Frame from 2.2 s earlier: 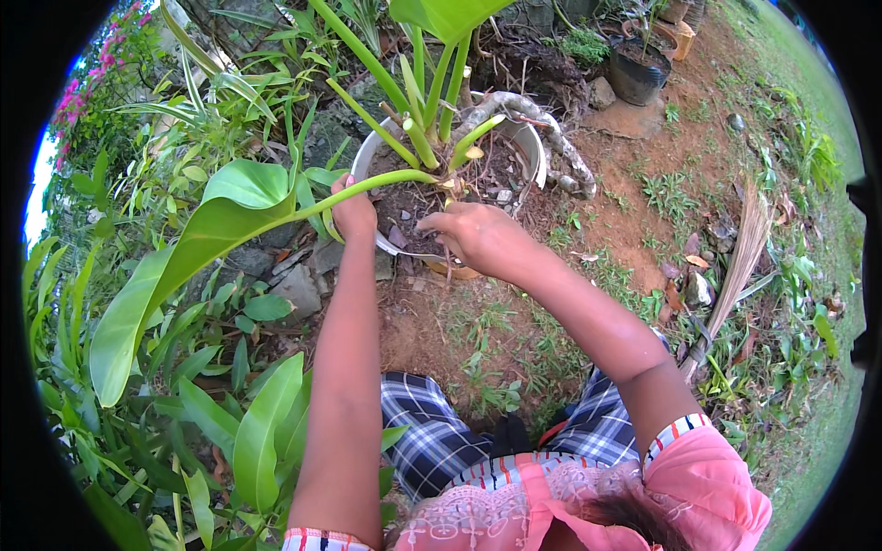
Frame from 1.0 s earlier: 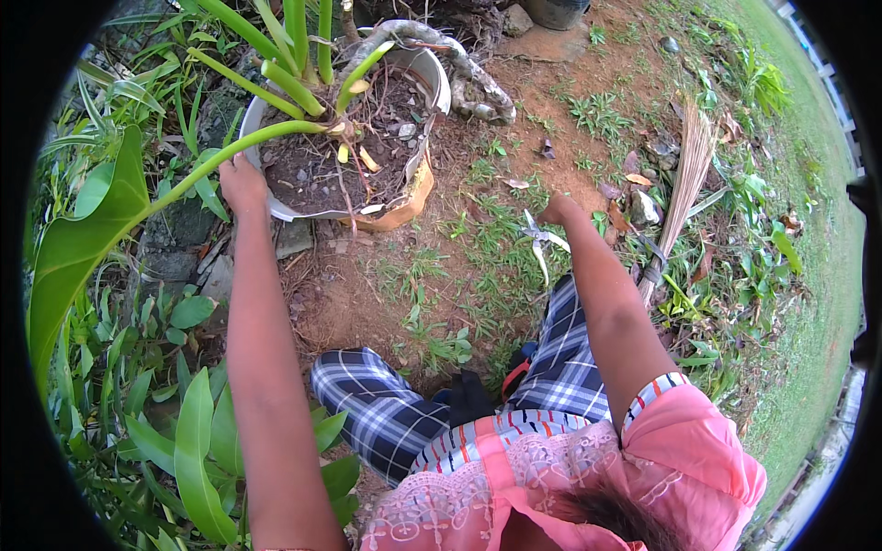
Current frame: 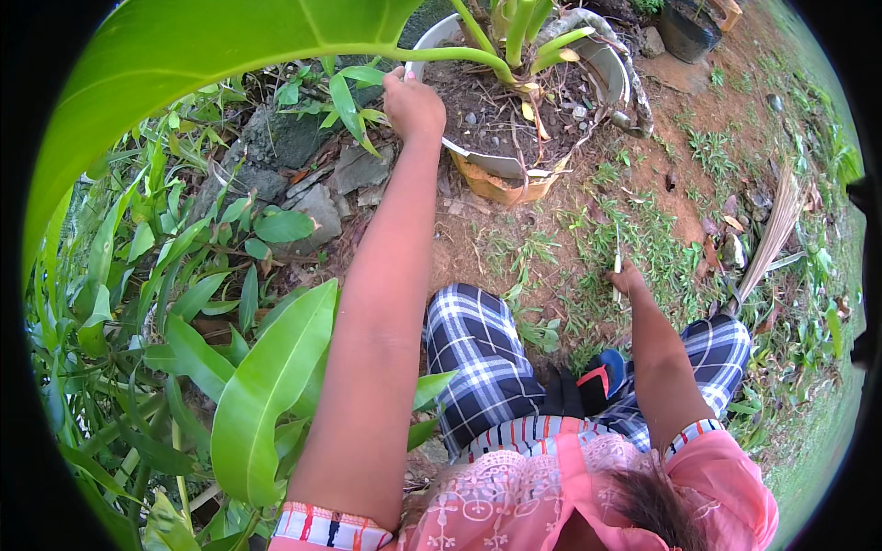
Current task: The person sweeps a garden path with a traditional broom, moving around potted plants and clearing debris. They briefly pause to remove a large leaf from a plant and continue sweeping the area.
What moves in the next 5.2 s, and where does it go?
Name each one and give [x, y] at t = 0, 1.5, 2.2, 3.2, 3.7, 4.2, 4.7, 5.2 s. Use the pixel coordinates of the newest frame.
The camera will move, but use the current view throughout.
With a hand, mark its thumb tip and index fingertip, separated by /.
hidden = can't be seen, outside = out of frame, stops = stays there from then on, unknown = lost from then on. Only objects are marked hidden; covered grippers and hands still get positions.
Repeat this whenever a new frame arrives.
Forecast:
white-handled garden shears: [617, 253] [413, 209] [381, 164] [379, 154] [365, 130] [374, 131] [366, 177] [484, 207]
bunch of long green weed leaves: [347, 105] [374, 209] [322, 196] [347, 167] [337, 168] [334, 168] [322, 202] [322, 127]
left hand: [409, 77]/[402, 74] [356, 168]/[353, 169] [354, 165]/[352, 168] [356, 164]/[341, 169] [348, 165]/[343, 175] [346, 164]/[345, 175] [303, 176]/[304, 182] [297, 112]/[307, 117]
right hand: [608, 278]/[622, 269] [408, 225]/[410, 224] [382, 169]/[378, 172] [377, 159]/[372, 155] [367, 153]/[363, 132] [373, 156]/[370, 144] [374, 197]/[381, 181] [491, 237]/[492, 219]

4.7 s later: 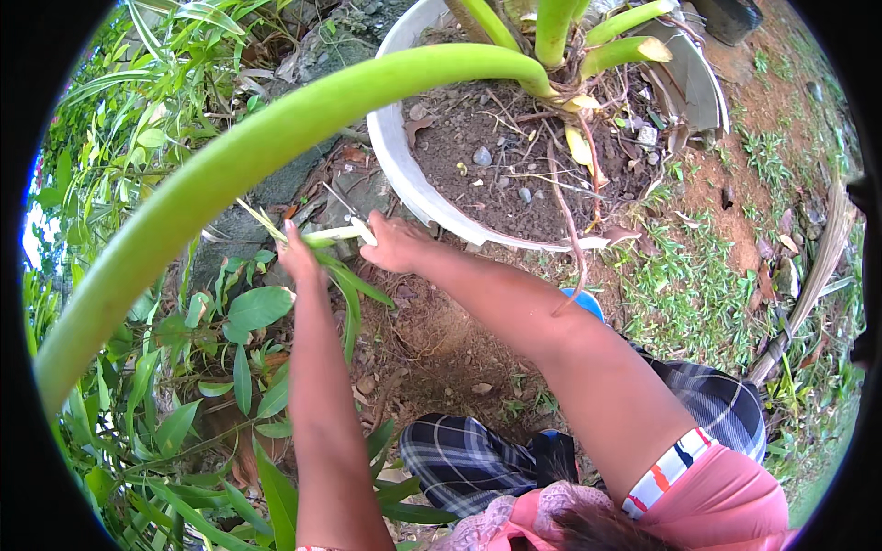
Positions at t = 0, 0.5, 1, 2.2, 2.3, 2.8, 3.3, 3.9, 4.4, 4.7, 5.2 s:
white-handled garden shears: [353, 226] [496, 272] [526, 256] [513, 252] [521, 256] [462, 257] [425, 246] [443, 246] [457, 246] [477, 240] [487, 252]
bunch of long green weed leaves: [314, 245] [308, 150] [413, 237] [341, 208] [321, 185] [349, 239] [419, 319] [400, 305] [385, 294] [376, 287] [389, 256]
left hand: [286, 220]/[290, 224] [276, 137]/[290, 140] [374, 200]/[380, 210] [316, 191]/[305, 192] [298, 169]/[278, 169] [314, 225]/[322, 222] [426, 299]/[424, 301] [470, 332]/[461, 339] [362, 280]/[353, 286] [377, 297]/[365, 295] [379, 267]/[371, 254]
right hand: [368, 248]/[377, 222] [518, 303]/[518, 269] [536, 286]/[537, 256] [515, 279]/[509, 267] [523, 284]/[516, 272] [475, 283]/[461, 252] [424, 266]/[426, 249] [400, 251]/[413, 233] [456, 265]/[463, 246] [491, 267]/[496, 247] [504, 279]/[506, 258]

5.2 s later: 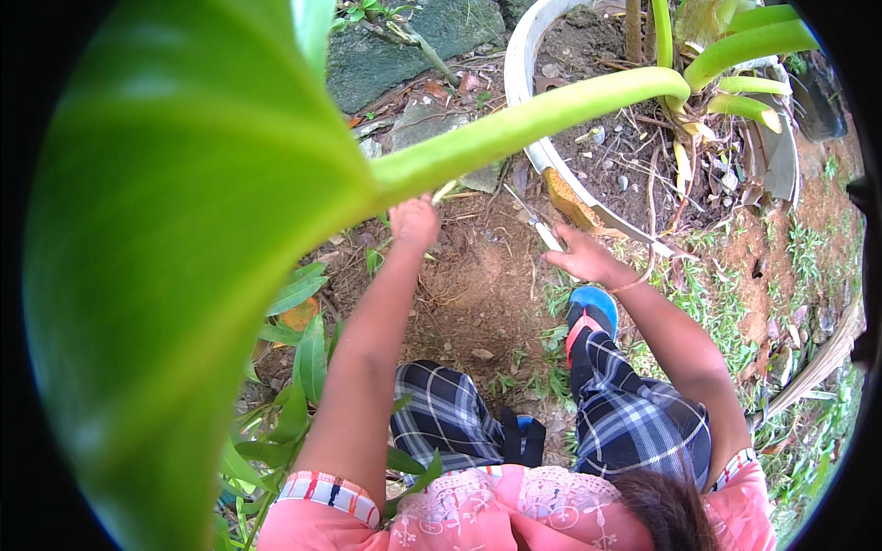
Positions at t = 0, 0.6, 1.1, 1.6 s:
white-handled garden shears: [539, 226] [520, 228] [515, 231] [533, 243]
left hand: [425, 204]/[421, 189] [363, 211]/[354, 205] [308, 229]/[302, 228] [315, 173]/[312, 171]
right hand: [547, 256]/[553, 238] [528, 257]/[535, 242] [519, 256]/[528, 242] [521, 253]/[528, 236]

